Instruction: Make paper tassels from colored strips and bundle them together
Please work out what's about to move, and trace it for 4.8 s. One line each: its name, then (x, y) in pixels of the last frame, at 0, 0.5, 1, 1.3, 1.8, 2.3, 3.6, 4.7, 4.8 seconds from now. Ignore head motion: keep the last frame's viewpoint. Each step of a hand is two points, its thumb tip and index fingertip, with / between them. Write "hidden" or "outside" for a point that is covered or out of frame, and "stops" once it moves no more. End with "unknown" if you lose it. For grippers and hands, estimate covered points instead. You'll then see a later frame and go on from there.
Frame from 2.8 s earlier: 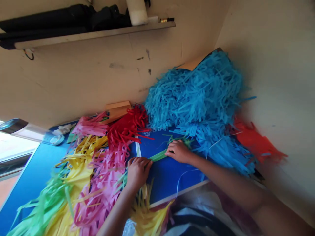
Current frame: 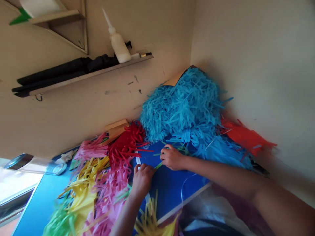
green fringed paper tassel: (158, 167) (160, 163) (159, 166) (160, 168) (159, 168) (158, 166) (149, 199) (146, 220) (147, 222)
left hand: (151, 172)/(157, 170) (154, 167)/(155, 167) (152, 172)/(157, 171) (152, 174)/(153, 175) (153, 171)/(155, 170) (155, 168)/(158, 168) (153, 193)/(152, 193) (138, 192)/(142, 196) (136, 190)/(140, 195)
right hand: (164, 162)/(165, 164) (161, 161)/(162, 160) (163, 162)/(165, 165) (167, 161)/(169, 161) (167, 159)/(168, 159) (160, 164)/(162, 165) (152, 187)/(155, 186) (146, 155)/(145, 156) (148, 149)/(145, 150)

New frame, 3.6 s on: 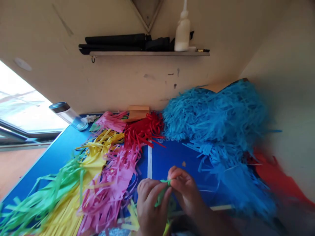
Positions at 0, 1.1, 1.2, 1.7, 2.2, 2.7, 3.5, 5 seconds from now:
green fringed paper tassel: (164, 191) (155, 210) (155, 212) (156, 208) (164, 207) (167, 206) (168, 208) (172, 207)
left hand: (169, 188)/(168, 187) (154, 180)/(154, 184) (152, 177)/(151, 183) (156, 171)/(157, 176) (167, 178)/(167, 179) (170, 181)/(171, 183) (173, 183)/(173, 185) (174, 187)/(175, 189)
right hand: (172, 183)/(173, 182) (162, 148)/(160, 148) (162, 142)/(160, 142) (163, 142)/(161, 143) (173, 179)/(174, 177) (175, 179)/(176, 175) (177, 181)/(178, 180) (181, 185)/(181, 184)

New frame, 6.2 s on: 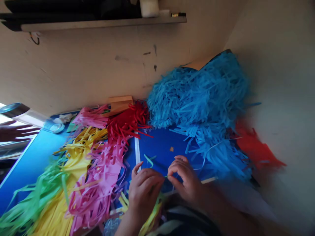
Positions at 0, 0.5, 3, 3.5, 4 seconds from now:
green fringed paper tassel: (161, 187) (166, 182) hidden hidden (166, 189)
thin white ribbon: hidden hidden (182, 168) (183, 167) (187, 157)
right hand: (169, 176)/(170, 179) (172, 173)/(172, 176) (245, 116)/(248, 116) (249, 112)/(250, 114) (177, 172)/(174, 176)

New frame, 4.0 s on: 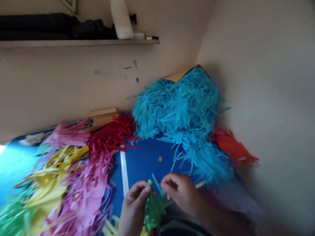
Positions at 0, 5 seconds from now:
green fringed paper tassel: (154, 206) (131, 231)
thin white ribbon: (173, 167) (171, 185)
left hand: (150, 186)/(149, 186) (113, 172)/(124, 162)
right hand: (163, 186)/(162, 190) outside

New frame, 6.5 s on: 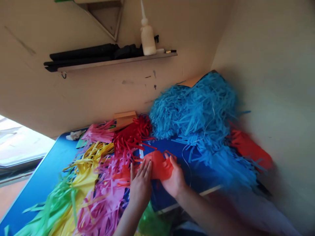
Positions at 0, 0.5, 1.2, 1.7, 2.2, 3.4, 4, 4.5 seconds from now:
orange fringed paper sheet: (155, 167) (165, 168) (160, 167) (160, 168) (162, 167) (160, 165) (160, 163) (160, 161)
left hand: (147, 176)/(154, 162) (157, 177)/(162, 167) (152, 171)/(155, 170) (153, 165)/(151, 169) (154, 164)/(153, 163) (153, 165)/(150, 171) (153, 163)/(154, 164) (155, 164)/(156, 166)
right hand: (170, 155)/(165, 153) (208, 141)/(216, 137) (168, 164)/(169, 165) (168, 161)/(169, 162) (171, 157)/(172, 156) (168, 160)/(172, 162) (167, 159)/(167, 159) (163, 161)/(164, 159)

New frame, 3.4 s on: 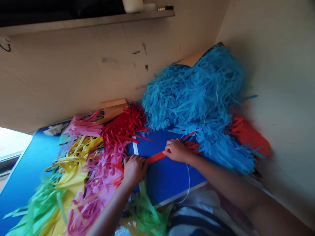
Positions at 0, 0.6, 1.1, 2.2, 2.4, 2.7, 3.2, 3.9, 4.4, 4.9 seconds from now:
orange fringed paper sheet: (156, 158) (155, 157) (155, 154) (156, 155) (155, 155) (155, 155) (156, 156) (159, 154) (156, 152) (161, 185)
left hand: (147, 159)/(145, 165) (148, 158)/(149, 158) (149, 158)/(151, 160) (147, 157)/(150, 157) (149, 158)/(153, 158) (151, 156)/(153, 157) (146, 161)/(149, 160) (150, 157)/(156, 155) (154, 154)/(156, 156) (147, 176)/(153, 175)
right hand: (164, 152)/(168, 154) (163, 152)/(163, 151) (159, 155)/(159, 153) (164, 149)/(165, 149) (160, 152)/(162, 154) (158, 154)/(159, 153) (165, 151)/(166, 151) (166, 148)/(167, 147) (158, 151)/(159, 153) (156, 182)/(157, 177)

